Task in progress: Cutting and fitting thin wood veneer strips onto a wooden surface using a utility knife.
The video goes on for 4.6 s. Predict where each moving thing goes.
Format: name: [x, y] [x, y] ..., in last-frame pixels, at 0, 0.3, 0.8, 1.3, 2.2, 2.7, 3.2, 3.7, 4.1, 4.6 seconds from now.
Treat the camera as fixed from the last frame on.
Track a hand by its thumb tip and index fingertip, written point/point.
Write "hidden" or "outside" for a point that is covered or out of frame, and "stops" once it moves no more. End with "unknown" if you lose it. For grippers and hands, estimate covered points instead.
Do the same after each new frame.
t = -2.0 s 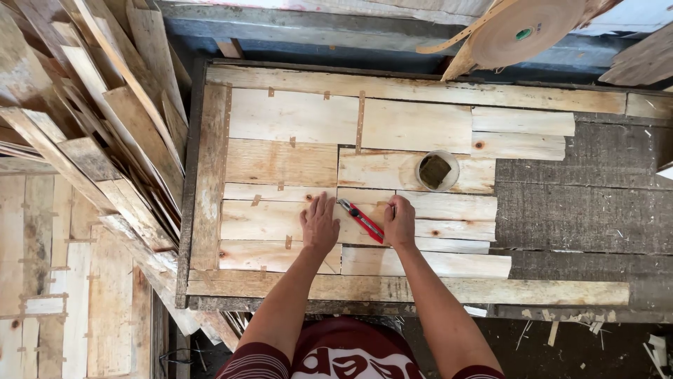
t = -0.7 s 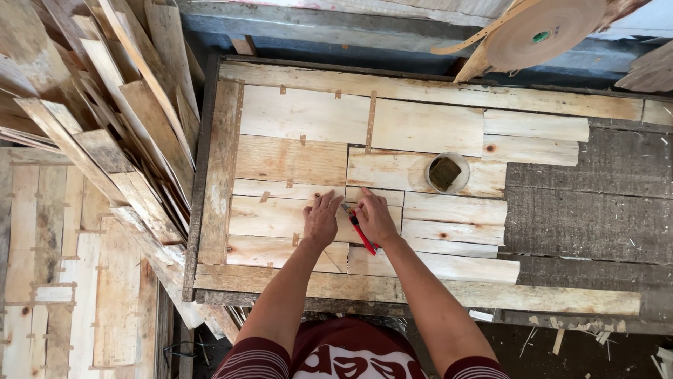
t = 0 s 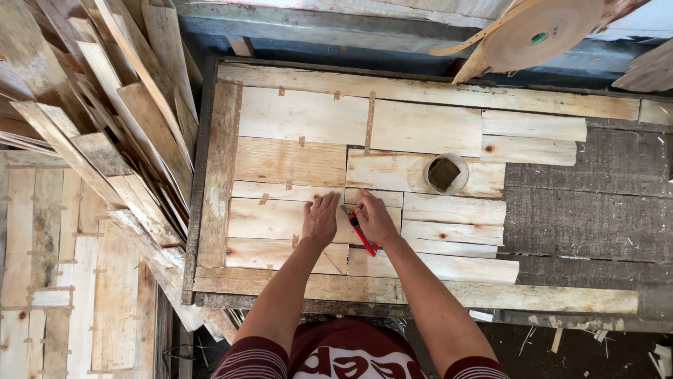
left hand: [331, 213]/[337, 193] [333, 205]/[344, 183] [336, 196]/[346, 188] stops
right hand: [357, 211]/[360, 207] [359, 210]/[360, 206] [363, 203]/[364, 200] [354, 218]/[355, 218] [351, 193]/[350, 197] [352, 203]/[352, 203] [352, 198]/[351, 199] stops

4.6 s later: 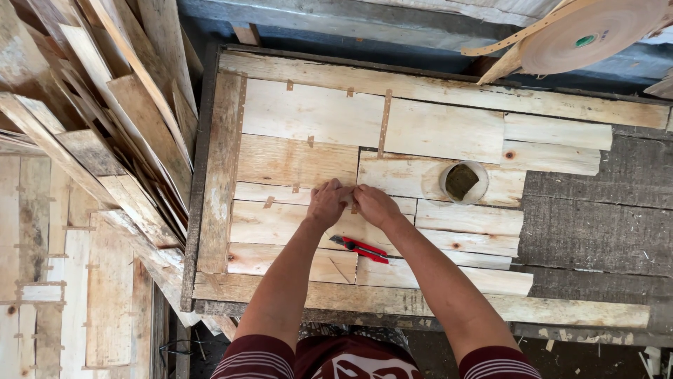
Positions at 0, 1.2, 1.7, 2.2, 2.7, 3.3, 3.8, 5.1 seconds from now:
right hand: [356, 204]/[358, 201] [361, 198]/[363, 189] [352, 203]/[365, 198] [349, 207]/[364, 196] [350, 217]/[361, 195] [350, 216]/[363, 200] [352, 207]/[364, 199] [351, 207]/[365, 200]

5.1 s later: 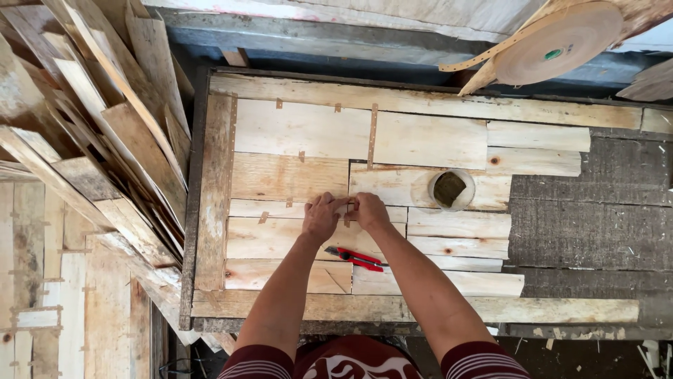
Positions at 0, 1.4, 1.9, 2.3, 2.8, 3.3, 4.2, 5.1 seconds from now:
left hand: [337, 217]/[349, 198] [337, 217]/[347, 199] [335, 215]/[345, 197] [335, 216]/[346, 197] [335, 216]/[346, 198] [336, 217]/[347, 198] [337, 215]/[337, 191] [342, 195]/[326, 159]
right hand: [345, 218]/[358, 210] [345, 218]/[358, 210] [343, 216]/[354, 209] [346, 212]/[358, 208] [343, 214]/[359, 204] [343, 230]/[356, 199] [355, 197]/[358, 187] [347, 183]/[349, 159]

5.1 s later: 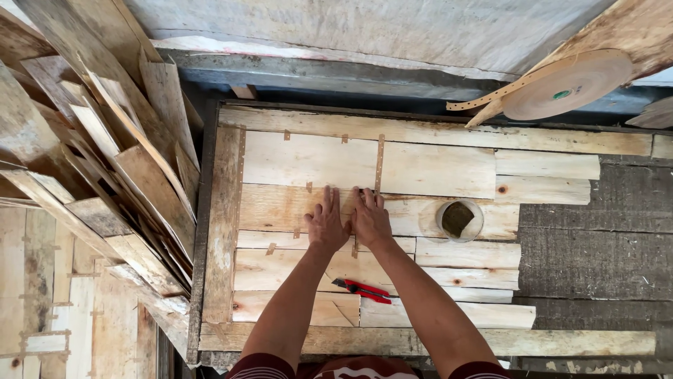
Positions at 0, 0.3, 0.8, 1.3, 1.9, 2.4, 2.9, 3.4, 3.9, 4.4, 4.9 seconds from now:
red utility knife: [363, 291] [363, 291] [363, 291] [352, 289] [359, 279] [364, 211] [361, 208] [358, 207] [358, 207] [360, 210] [363, 210]
left hand: [349, 225]/[333, 189] [349, 228]/[332, 190] [320, 219]/[327, 199] [322, 247]/[334, 232] [324, 228]/[329, 211] [335, 220]/[329, 194] [333, 221]/[331, 190] [340, 214]/[333, 189] [342, 212]/[334, 186] [343, 213]/[340, 191] [344, 216]/[341, 188]
right hand: [353, 213]/[355, 189] [354, 215]/[355, 188] [364, 222]/[363, 200] [354, 303]/[355, 288] [359, 286]/[355, 272] [368, 223]/[364, 202] [366, 222]/[363, 199] [364, 224]/[360, 198] [366, 224]/[359, 200] [366, 225]/[359, 201] [370, 226]/[366, 202]

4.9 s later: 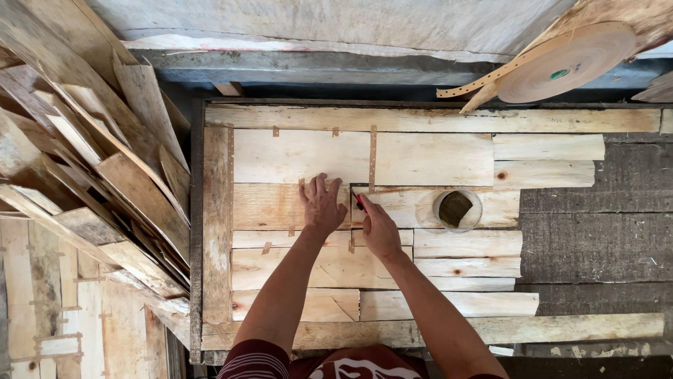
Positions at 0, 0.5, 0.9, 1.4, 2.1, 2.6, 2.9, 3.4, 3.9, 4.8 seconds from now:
red utility knife: [361, 202] [366, 200] [367, 199] [373, 192] [381, 185] [343, 184] [327, 181] stops
left hand: [342, 208]/[337, 180] [340, 208]/[340, 183] [341, 208]/[340, 183] [341, 209]/[339, 184] [341, 208]/[305, 179] stops
right hand: [368, 218]/[363, 193] [371, 214]/[369, 191] [371, 213]/[371, 190] [375, 207]/[375, 182] [379, 198]/[387, 178] [351, 193]/[342, 177] [342, 182]/[323, 173] [340, 182]/[319, 173] stops

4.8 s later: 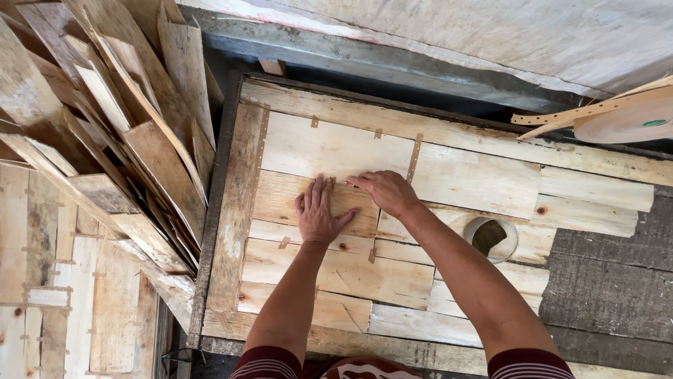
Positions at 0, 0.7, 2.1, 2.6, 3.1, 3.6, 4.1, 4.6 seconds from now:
red utility knife: [354, 184] [354, 184] [356, 183] [359, 184] [359, 183] [362, 184] [367, 185] [370, 185]
right hand: [371, 184]/[350, 177] [372, 182]/[348, 176] [378, 188]/[354, 176] [380, 188]/[357, 175] [382, 189]/[359, 175] [382, 188]/[361, 177] [386, 189]/[367, 178] [391, 190]/[371, 177]

